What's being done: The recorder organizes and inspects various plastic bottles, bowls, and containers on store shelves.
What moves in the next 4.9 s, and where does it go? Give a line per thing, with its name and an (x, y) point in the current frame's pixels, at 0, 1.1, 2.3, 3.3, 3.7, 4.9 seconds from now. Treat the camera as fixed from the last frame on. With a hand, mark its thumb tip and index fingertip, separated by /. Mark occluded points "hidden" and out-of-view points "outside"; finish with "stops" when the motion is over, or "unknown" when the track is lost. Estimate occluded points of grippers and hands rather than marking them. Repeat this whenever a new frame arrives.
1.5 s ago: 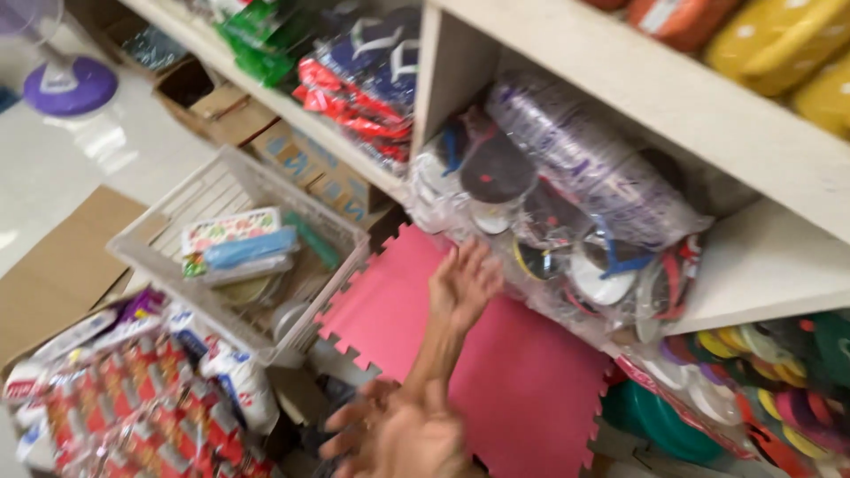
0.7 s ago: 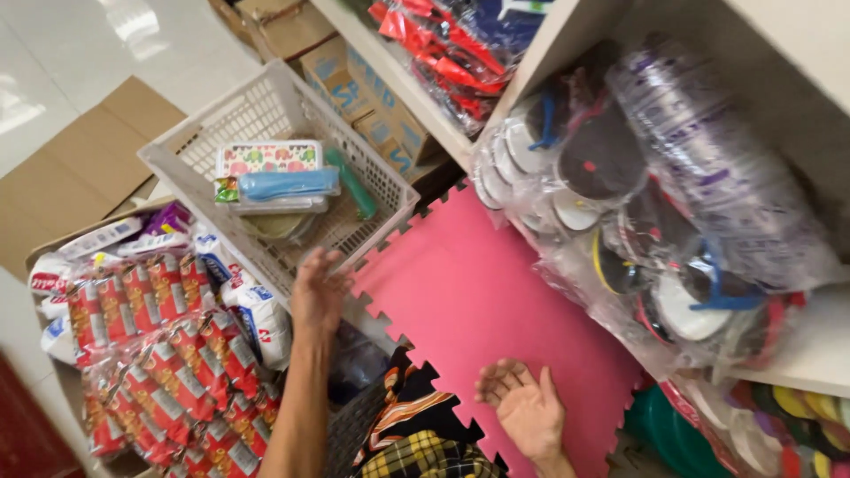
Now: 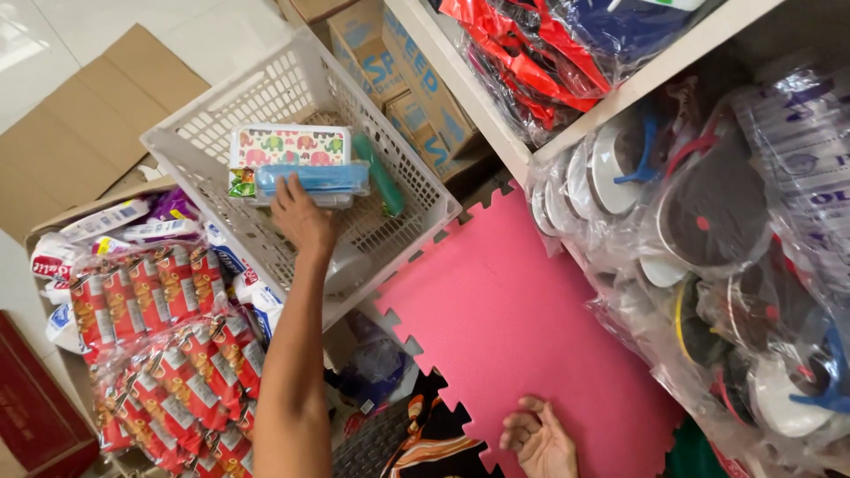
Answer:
translucent blue cutlery case: (312, 179) (288, 177) (386, 402) (399, 468) (399, 457) (448, 436)
clear packet with blue spoon and green label: (300, 181) (289, 187) (388, 416) outside outside (452, 446)
left hand: (319, 211)/(296, 178) (305, 202)/(291, 189) (384, 369)/(373, 307) (368, 406)/(352, 313) (351, 395)/(346, 314) (392, 342)/(393, 328)
right hand: (551, 408)/(523, 402) (550, 398)/(521, 397) (434, 434)/(447, 388) outside outside/(490, 469) (483, 447)/(499, 424)

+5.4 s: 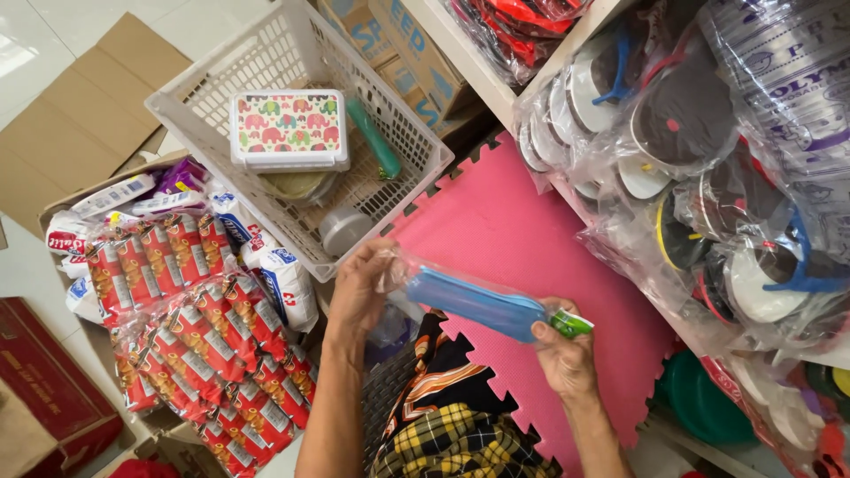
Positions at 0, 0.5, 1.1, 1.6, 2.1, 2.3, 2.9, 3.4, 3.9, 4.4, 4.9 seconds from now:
translucent blue cutlery case: (477, 305) (494, 307) (502, 306) (523, 323) (525, 317) (526, 321) (491, 330) (419, 322) (492, 315) (570, 323) (564, 330)
clear packet with blue spoon and green label: (482, 299) (505, 301) (517, 299) (542, 315) (552, 311) (560, 315) (566, 327) (562, 326) (610, 325) stops
left hand: (386, 250)/(392, 246) (413, 287)/(421, 278) (432, 291)/(439, 278) (453, 315)/(462, 299) (473, 322)/(470, 305) (474, 327)/(472, 312) (439, 335)/(450, 315) (361, 323)/(370, 303) (430, 338)/(441, 324) (522, 377)/(514, 357) (549, 375)/(541, 328)
right hand: (536, 325)/(542, 304) (557, 336)/(571, 310) (574, 322)/(577, 303) (595, 319)/(595, 312) (596, 325)/(595, 314) (600, 326)/(600, 317) (613, 336)/(615, 326) (607, 333)/(610, 322) (636, 343)/(663, 330) (588, 330)/(593, 289) (577, 340)/(614, 279)

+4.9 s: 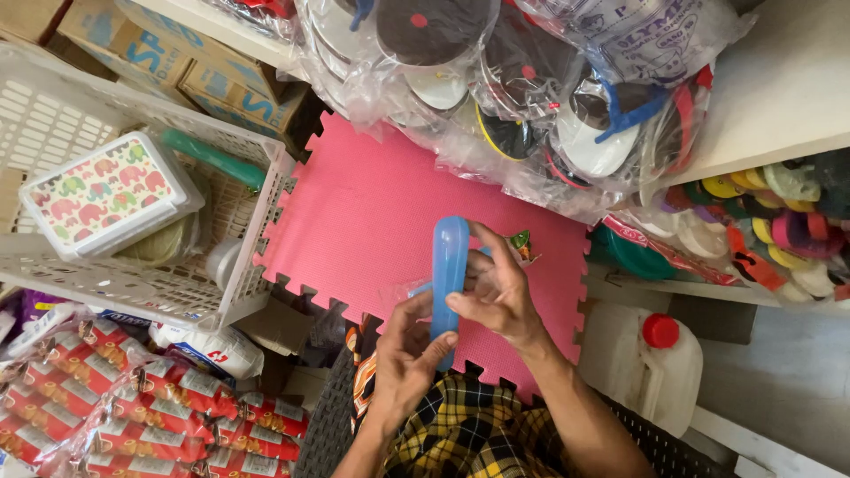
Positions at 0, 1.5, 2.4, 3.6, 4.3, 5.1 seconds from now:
translucent blue cutlery case: (448, 289) (432, 294) (332, 306) (357, 322) (360, 317) (508, 300)
left hand: (457, 336)/(435, 294) (416, 333)/(426, 299) (348, 346)/(326, 292) (335, 342)/(351, 300) (370, 343)/(353, 303) (394, 307)/(415, 277)
right hand: (455, 298)/(468, 220) (467, 293)/(454, 229) (447, 296)/(446, 284) (436, 303)/(433, 289) (490, 275)/(488, 263) (512, 302)/(506, 280)

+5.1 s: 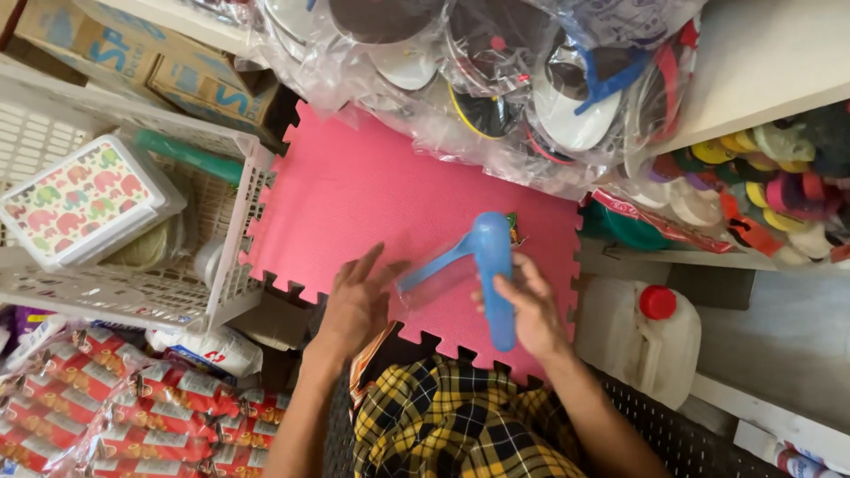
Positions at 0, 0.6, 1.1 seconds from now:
translucent blue cutlery case: (495, 279) (504, 275) (513, 289)
clear packet with blue spoon and green label: (445, 266) (412, 247) (426, 240)
left hand: (379, 294)/(398, 262) (381, 319)/(391, 313) (415, 308)/(416, 295)
right hand: (498, 281)/(493, 259) (503, 288)/(504, 253) (517, 306)/(516, 253)

